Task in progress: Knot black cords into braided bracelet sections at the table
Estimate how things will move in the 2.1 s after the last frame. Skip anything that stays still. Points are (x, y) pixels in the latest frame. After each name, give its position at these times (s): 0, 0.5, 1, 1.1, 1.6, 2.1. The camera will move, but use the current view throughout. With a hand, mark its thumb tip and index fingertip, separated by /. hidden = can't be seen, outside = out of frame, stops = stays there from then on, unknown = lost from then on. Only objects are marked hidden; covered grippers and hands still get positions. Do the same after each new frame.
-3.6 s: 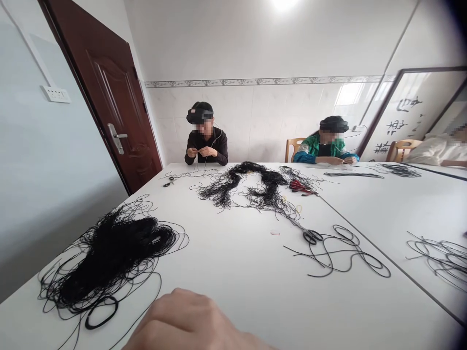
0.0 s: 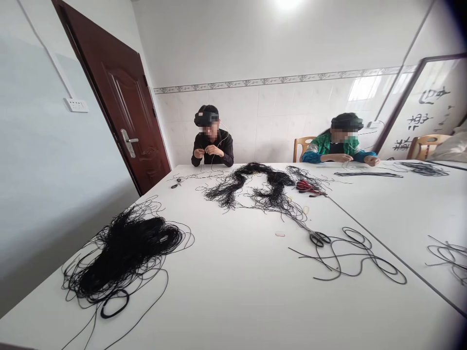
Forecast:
black cord with braided section: hidden hidden (303, 292) (288, 262) (259, 212) (259, 215)

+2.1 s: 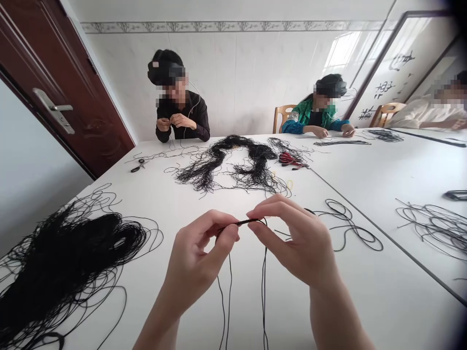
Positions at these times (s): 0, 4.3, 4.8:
black cord with braided section: (244, 223) (231, 259) (259, 278)
left hand: (233, 224)/(240, 232) (220, 256)/(221, 271) (250, 282)/(259, 305)

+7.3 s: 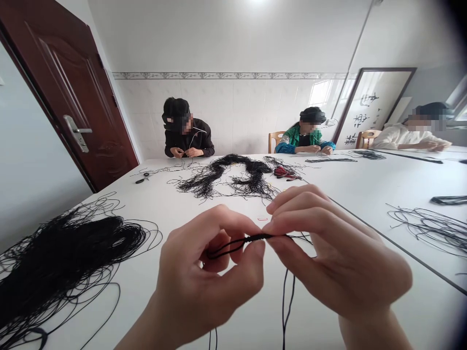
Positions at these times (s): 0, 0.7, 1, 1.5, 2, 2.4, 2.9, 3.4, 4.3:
black cord with braided section: (258, 237) (260, 235) (260, 235) (260, 237) (260, 237) (260, 236) (259, 225) (262, 228) (262, 232)
left hand: (246, 243)/(258, 244) (238, 235)/(250, 247) (237, 237)/(250, 247) (243, 242)/(256, 249) (241, 240)/(253, 248) (240, 240)/(252, 247) (235, 229)/(247, 233) (235, 231)/(249, 237) (244, 237)/(253, 237)
right hand: (270, 233)/(272, 241) (270, 231)/(268, 239) (269, 231)/(269, 239) (268, 232)/(268, 240) (268, 231)/(269, 239) (268, 229)/(270, 238) (277, 228)/(277, 230) (276, 229)/(277, 229) (274, 228)/(277, 236)

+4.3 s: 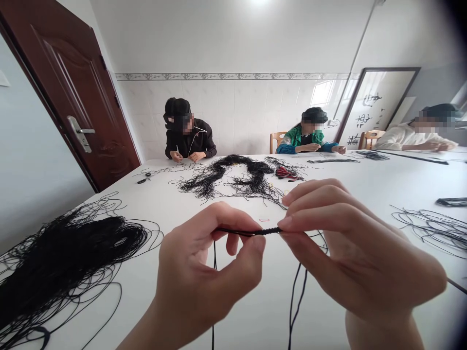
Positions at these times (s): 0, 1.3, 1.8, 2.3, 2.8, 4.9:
left hand: (250, 237)/(260, 237) (247, 238)/(258, 240) (243, 237)/(257, 247) (247, 238)/(260, 246) (249, 239)/(264, 246) unknown
right hand: (281, 228)/(286, 235) (275, 231)/(282, 237) (274, 233)/(280, 237) (275, 230)/(281, 237) (273, 233)/(279, 239) (279, 231)/(276, 236)

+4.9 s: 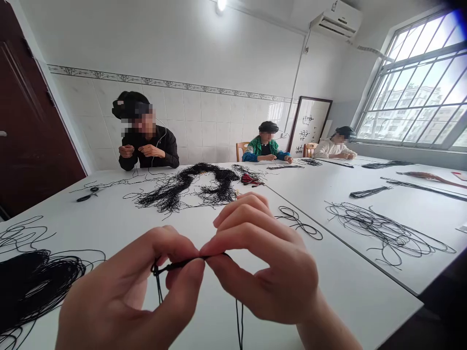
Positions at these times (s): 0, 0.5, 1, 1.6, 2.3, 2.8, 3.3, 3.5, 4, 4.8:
black cord with braided section: (200, 258) (200, 249) (205, 233) (201, 226) (199, 233) (195, 235) (203, 231) (201, 231) (198, 236) (199, 241)
right hand: (212, 251)/(209, 258) (212, 241)/(207, 253) (213, 229)/(206, 232) (220, 224)/(214, 228) (210, 226)/(212, 241) (206, 235)/(196, 240) (212, 221)/(210, 236) (208, 225)/(204, 237) (207, 228)/(202, 238) (206, 235)/(205, 242)

